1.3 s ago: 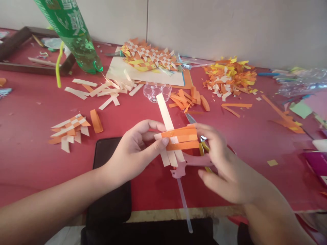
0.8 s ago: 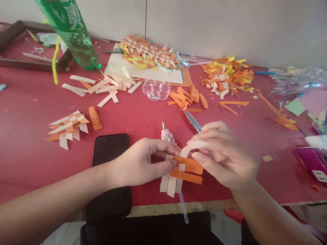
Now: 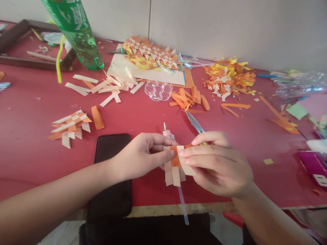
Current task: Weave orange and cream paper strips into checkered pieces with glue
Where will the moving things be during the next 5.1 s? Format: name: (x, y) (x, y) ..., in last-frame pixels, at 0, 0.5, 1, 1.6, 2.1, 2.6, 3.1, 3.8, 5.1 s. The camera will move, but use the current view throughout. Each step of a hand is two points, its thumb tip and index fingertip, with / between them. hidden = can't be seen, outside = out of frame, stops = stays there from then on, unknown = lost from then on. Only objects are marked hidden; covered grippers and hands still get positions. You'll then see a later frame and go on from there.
orange and cream woven paper piece: (179, 159) (178, 159) (178, 158) (179, 148) (189, 149) (189, 150) (187, 151) (187, 152) (162, 109)
left hand: (177, 152)/(184, 149) (177, 151)/(182, 150) (179, 150)/(182, 148) (177, 142)/(177, 140) (181, 152)/(181, 149) (179, 149)/(179, 151) (183, 159)/(184, 160) (180, 147)/(181, 160) (155, 119)/(154, 112)
right hand: (189, 160)/(184, 160) (190, 161)/(183, 165) (191, 163)/(183, 166) (207, 162)/(214, 145) (195, 156)/(211, 151) (196, 155)/(215, 151) (194, 158)/(209, 155) (198, 156)/(194, 164) unknown

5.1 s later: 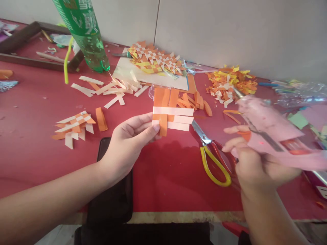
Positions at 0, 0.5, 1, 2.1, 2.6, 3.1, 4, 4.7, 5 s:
orange and cream woven paper piece: (168, 114) (175, 122) (176, 131) (174, 131) (174, 130) (178, 139) (180, 148) (177, 151) (175, 153)
pink hot glue gun: hidden hidden (228, 163) hidden (241, 138) (245, 142) stops
left hand: (160, 124)/(159, 116) (165, 134)/(165, 126) (171, 139)/(174, 134) (169, 138)/(172, 141) (164, 132)/(163, 135) (174, 143)/(168, 147) (182, 151)/(178, 157) (180, 156)/(176, 157) (177, 155)/(171, 160)

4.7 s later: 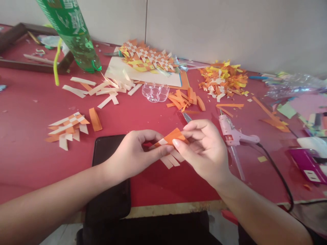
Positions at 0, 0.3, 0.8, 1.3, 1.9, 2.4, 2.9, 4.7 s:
orange and cream woven paper piece: (171, 145) (169, 148) (171, 143) (169, 139) (164, 131) (166, 132) (166, 135) (167, 151)
scissors with yellow and red handles: (188, 119) (188, 119) (188, 119) (188, 119) (209, 140) (213, 161) (214, 162) (209, 177)
left hand: (173, 150)/(170, 151) (171, 149)/(165, 155) (171, 142)/(170, 149) (164, 139)/(151, 130) (157, 129)/(154, 127) (159, 133)/(157, 126) (163, 133)/(154, 118) (167, 144)/(150, 136)
right hand: (175, 141)/(186, 132) (178, 140)/(186, 132) (181, 134)/(189, 129) (218, 155)/(214, 149) (213, 160)/(220, 155) (208, 172)/(226, 164) (210, 171)/(228, 162) (205, 191)/(227, 190)

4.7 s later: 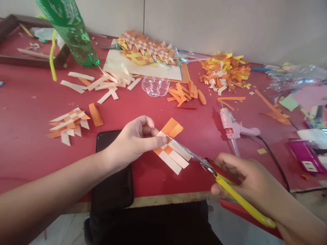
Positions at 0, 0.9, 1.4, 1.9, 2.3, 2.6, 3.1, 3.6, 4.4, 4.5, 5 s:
orange and cream woven paper piece: (168, 144) (169, 146) (167, 142) (164, 126) (163, 126) (162, 127) (162, 131) (161, 132) stops
scissors with yellow and red handles: (209, 167) (210, 169) (211, 159) (219, 164) (212, 165) (210, 163) (208, 165) (206, 169) (202, 167) stops
left hand: (168, 137)/(150, 130) (169, 137)/(151, 131) (167, 136)/(158, 129) (165, 127)/(159, 123) (168, 131)/(161, 131) (168, 130)/(162, 133) (168, 131)/(156, 137) stops
right hand: (205, 181)/(226, 180) (204, 179)/(229, 178) (207, 172)/(227, 173) (214, 179)/(222, 173) (202, 179)/(221, 176) (201, 176)/(221, 174) (199, 179)/(219, 173) (200, 181)/(219, 182) (197, 181)/(213, 179) (197, 181)/(216, 180) (198, 184)/(217, 180)

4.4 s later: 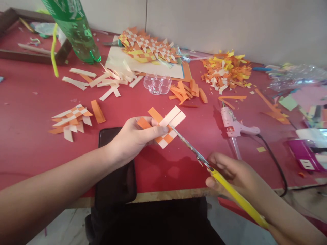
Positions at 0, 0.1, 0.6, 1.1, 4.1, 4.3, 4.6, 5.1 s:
scissors with yellow and red handles: (205, 163) (205, 163) (204, 163) (210, 153) hidden hidden (213, 168) (212, 168)
left hand: (171, 127)/(160, 135) (171, 128)/(160, 135) (171, 129)/(161, 134) (169, 127)/(164, 131) (166, 125)/(164, 125) stops
right hand: (199, 177)/(214, 176) (199, 177)/(217, 177) (199, 180)/(218, 177) (202, 165)/(217, 168) unknown

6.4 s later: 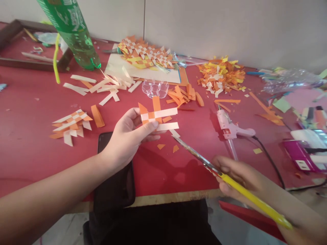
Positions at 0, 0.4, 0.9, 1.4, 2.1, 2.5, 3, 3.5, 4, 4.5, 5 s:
orange and cream woven paper piece: (156, 117) (159, 121) (160, 122) (159, 122) (160, 123) (160, 123) (160, 123) (161, 124) (161, 124) (157, 119) (161, 122)
scissors with yellow and red handles: hidden (209, 163) (208, 163) (208, 163) (207, 162) (207, 164) (207, 164) (207, 163) (206, 163) (213, 156) (215, 160)
left hand: (160, 121)/(153, 117) (162, 123)/(156, 117) (163, 125)/(157, 120) (162, 124)/(157, 119) (163, 125)/(159, 119) (164, 125)/(159, 120) (164, 125)/(158, 120) (165, 126)/(159, 122) (165, 127)/(157, 122) (161, 125)/(159, 119) (161, 124)/(161, 123)

